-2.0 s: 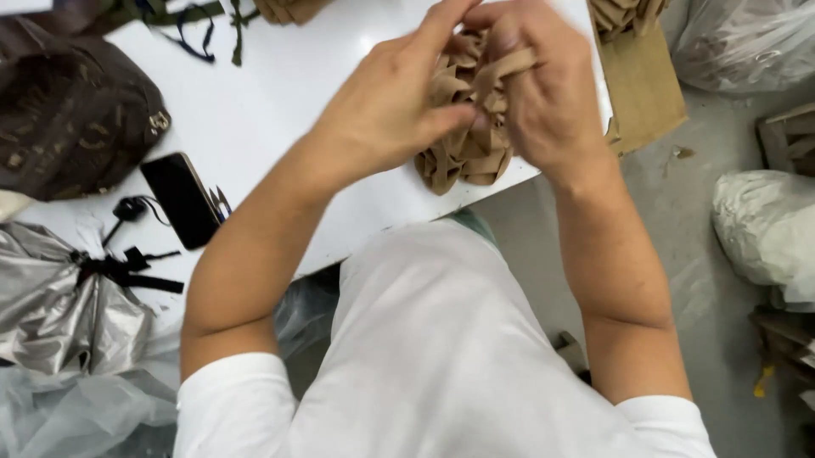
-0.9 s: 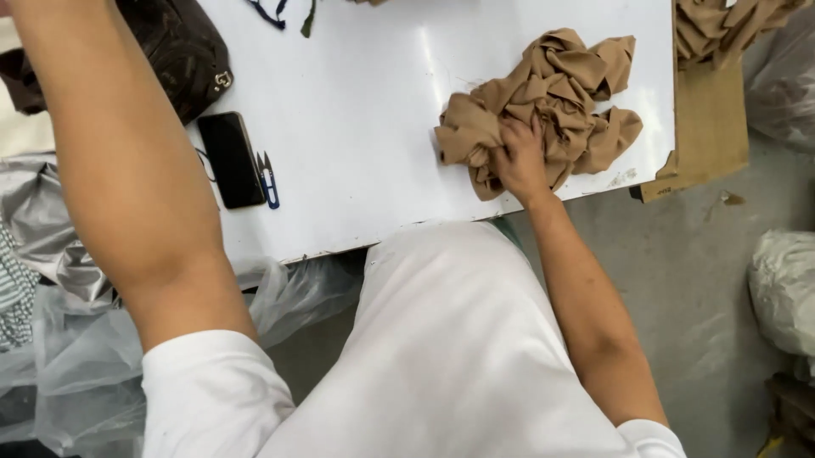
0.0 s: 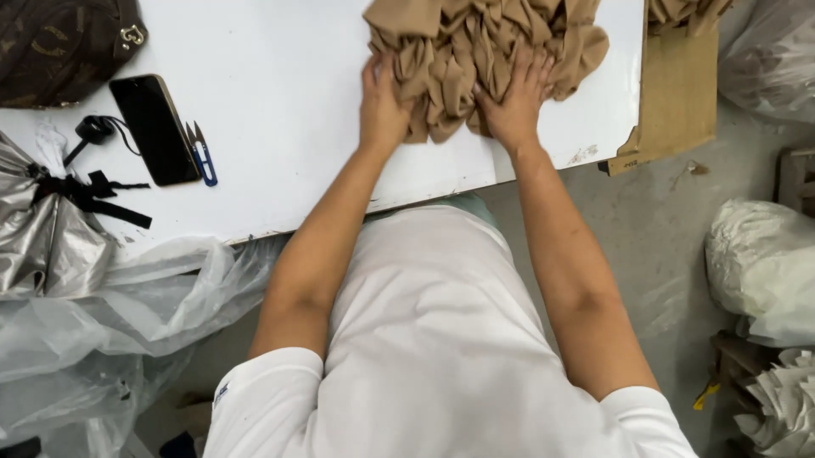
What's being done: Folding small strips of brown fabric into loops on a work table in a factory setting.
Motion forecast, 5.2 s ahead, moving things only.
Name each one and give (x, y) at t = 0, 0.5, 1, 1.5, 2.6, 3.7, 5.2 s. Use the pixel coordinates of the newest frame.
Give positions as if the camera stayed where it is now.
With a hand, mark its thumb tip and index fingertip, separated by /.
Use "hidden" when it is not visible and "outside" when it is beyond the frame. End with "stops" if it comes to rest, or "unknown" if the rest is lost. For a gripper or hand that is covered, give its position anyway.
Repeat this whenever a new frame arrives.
pile of brown fabric pieces: (478, 53) (495, 54) stops
brown fabric loop: hidden (393, 109) (468, 158) (470, 144) (487, 152) (490, 150) (465, 176)
left hand: (407, 98)/(392, 52) (394, 130)/(378, 127) (435, 125)/(435, 126) (424, 145)/(421, 132) (441, 163)/(437, 140) (454, 169)/(437, 147) (405, 198)/(423, 199)
right hand: (477, 85)/(529, 40) (508, 138)/(525, 113) (529, 140)/(488, 118) (517, 150)/(494, 131) (539, 124)/(530, 93) (543, 119)/(536, 102) (505, 180)/(508, 142)

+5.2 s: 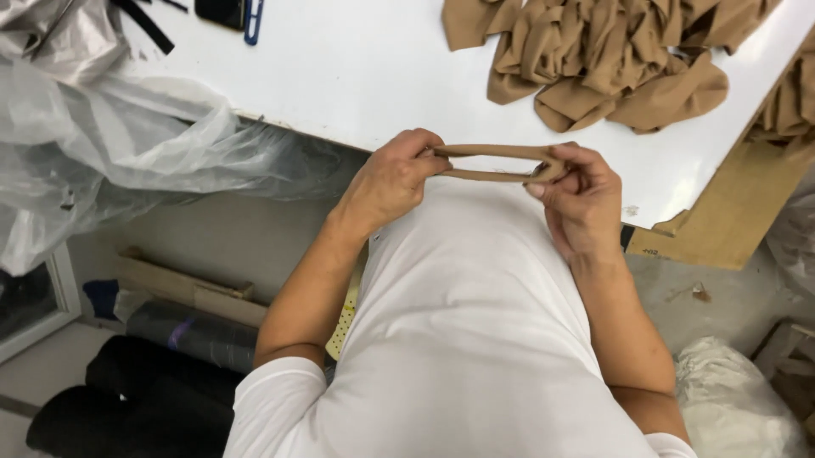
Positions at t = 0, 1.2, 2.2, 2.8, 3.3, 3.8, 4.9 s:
brown fabric loop: (497, 162) outside outside stops
brown fabric loop: (474, 20) (474, 20) (474, 20) (418, 120) (443, 115) (464, 126) (434, 132)
left hand: (426, 153)/(443, 165) outside (407, 20)/outside (431, 76)/(428, 85) (422, 81)/(430, 65) (432, 105)/(441, 94) (399, 115)/(406, 115)
right hand: (531, 190)/(555, 154) outside (442, 111)/(434, 92) (449, 146)/(454, 126) (467, 143)/(473, 125) (514, 139)/(500, 137) (474, 137)/(486, 120)

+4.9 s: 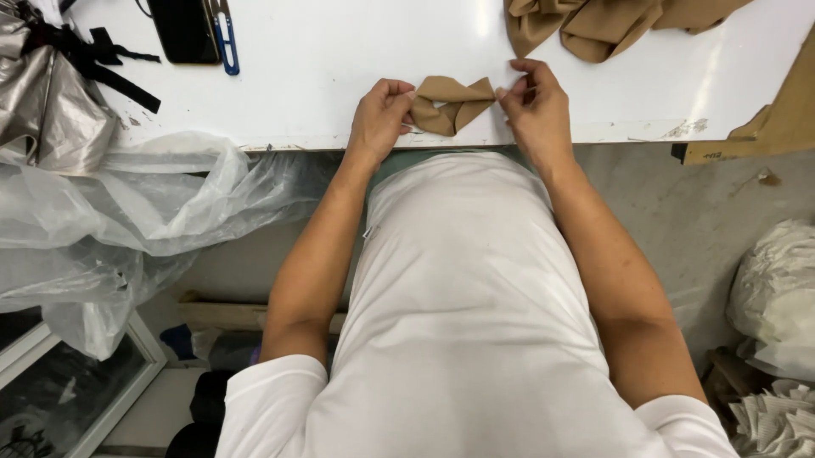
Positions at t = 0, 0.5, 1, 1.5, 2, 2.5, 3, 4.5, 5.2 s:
brown fabric loop: (452, 103) (472, 113) (449, 126) outside outside outside outside outside outside
left hand: (409, 96)/(415, 93) (412, 103)/(414, 101) (396, 102)/(392, 110) outside outside outside outside (307, 42)/(283, 17) outside
right hand: (497, 94)/(506, 70) (512, 89)/(519, 100) (501, 117)/(490, 111) outside outside outside outside (389, 28)/outside outside

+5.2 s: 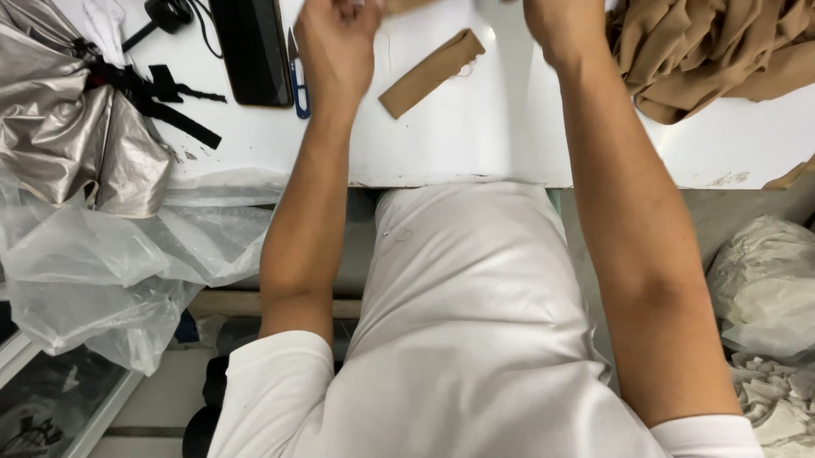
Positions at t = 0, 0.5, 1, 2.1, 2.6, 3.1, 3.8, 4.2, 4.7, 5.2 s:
pile of brown fabric pieces: (713, 51) (713, 51) (713, 51) (711, 11) (736, 51) (749, 94) stops
brown fabric loop: (432, 73) (404, 66) (314, 50) (298, 41) (290, 44) stops
brown fabric loop: (410, 4) hidden hidden hidden hidden outside stops
brown fabric loop: hidden hidden hidden hidden hidden hidden (571, 113) (526, 138) (575, 198) (609, 184)
black smartphone: (252, 46) (252, 46) (226, 49) (212, 46) stops
left hand: (384, 26)/(370, 15) (372, 67)/(378, 60) (291, 57)/(290, 42) (314, 71)/(281, 60) unknown
right hand: (511, 7)/(507, 6) (458, 53)/(453, 19) outside (513, 39)/outside (607, 87)/(665, 45) (664, 185)/(675, 161) (686, 158)/(648, 145) (633, 183)/(615, 171) (642, 212)/(630, 206) (708, 195)/(689, 201)

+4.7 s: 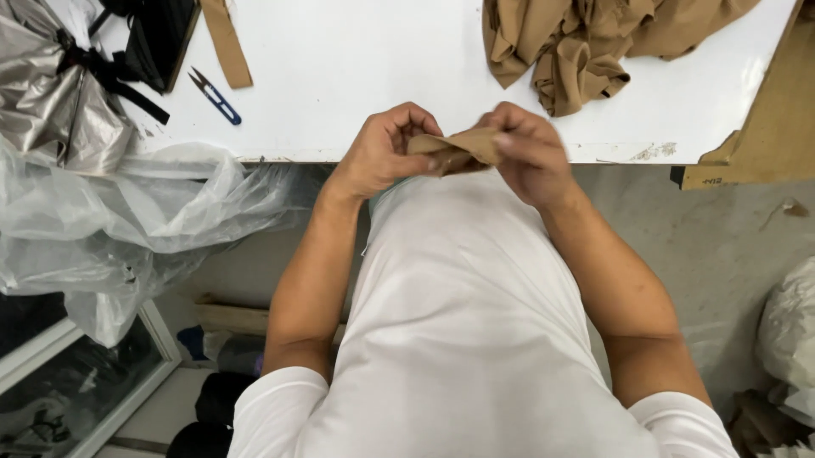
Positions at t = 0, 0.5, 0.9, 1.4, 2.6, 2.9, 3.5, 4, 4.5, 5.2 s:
brown fabric loop: (456, 150) (481, 132) (510, 142) (476, 152) outside outside outside hidden hidden (293, 33)
left hand: (439, 165)/(434, 130) (426, 134)/(436, 103) (434, 138)/(441, 107) (416, 161)/(425, 124) outside outside (372, 106)/(379, 92) (288, 16)/(291, 11) outside (289, 86)/(291, 94)
right hand: (488, 142)/(483, 141) (541, 116)/(527, 126) (592, 107)/(575, 130) (542, 122)/(536, 134) outside outside (492, 61)/(505, 47) (539, 87)/(584, 70) (521, 124)/(533, 111) (501, 128)/(502, 113)

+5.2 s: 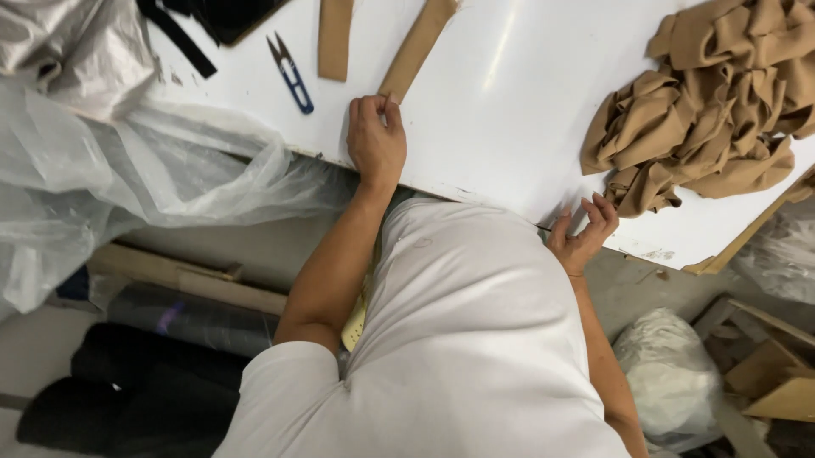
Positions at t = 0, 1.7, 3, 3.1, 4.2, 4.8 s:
brown fabric loop: (335, 36) (327, 51) (323, 31) stops
brown fabric loop: (416, 47) (426, 65) (426, 65) (426, 65) (426, 65) hidden
brown fabric loop: hidden hidden hidden hidden (642, 223) (612, 260)
left hand: (392, 99)/(388, 107) (314, 79)/(307, 74) unknown
right hand: (576, 211)/(585, 202) (587, 208)/(585, 197) (584, 217)/(590, 207) (592, 220)/(600, 215) (682, 249)/(651, 197) (670, 265)/(676, 250)

